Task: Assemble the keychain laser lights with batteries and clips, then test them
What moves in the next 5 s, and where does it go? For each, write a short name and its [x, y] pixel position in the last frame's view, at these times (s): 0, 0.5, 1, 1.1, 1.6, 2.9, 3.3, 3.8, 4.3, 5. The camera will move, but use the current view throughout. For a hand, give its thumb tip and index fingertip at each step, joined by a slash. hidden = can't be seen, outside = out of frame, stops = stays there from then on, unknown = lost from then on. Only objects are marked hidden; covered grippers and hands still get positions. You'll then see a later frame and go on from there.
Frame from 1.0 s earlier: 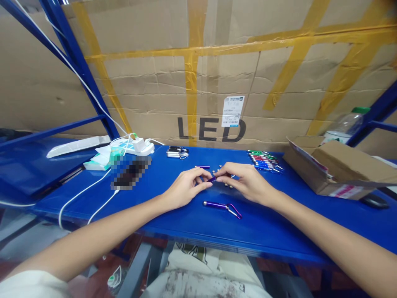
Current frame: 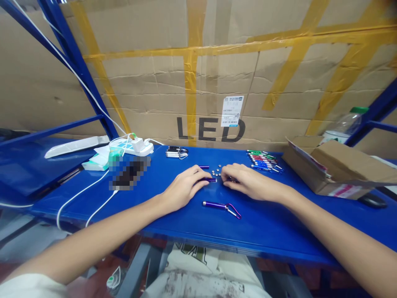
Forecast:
silver button battery: hidden hidden [223, 191] [223, 191] [223, 191] [223, 191] [224, 192] [216, 178] hidden hidden
left hand: [209, 182]/[213, 178] [206, 182]/[213, 181] [208, 181]/[211, 181] [206, 176]/[210, 176] [213, 179]/[214, 177] [215, 188]/[213, 182] [214, 186]/[212, 181] [215, 187]/[214, 182] [215, 187]/[215, 181] [213, 184]/[215, 178]
right hand: [225, 182]/[227, 185] [223, 185]/[222, 186] [222, 184]/[224, 187] [223, 183]/[224, 185] [219, 175]/[219, 175] [217, 181]/[218, 178] [222, 194]/[226, 194] [219, 178]/[220, 179] [223, 178]/[224, 181] [230, 188]/[232, 193]

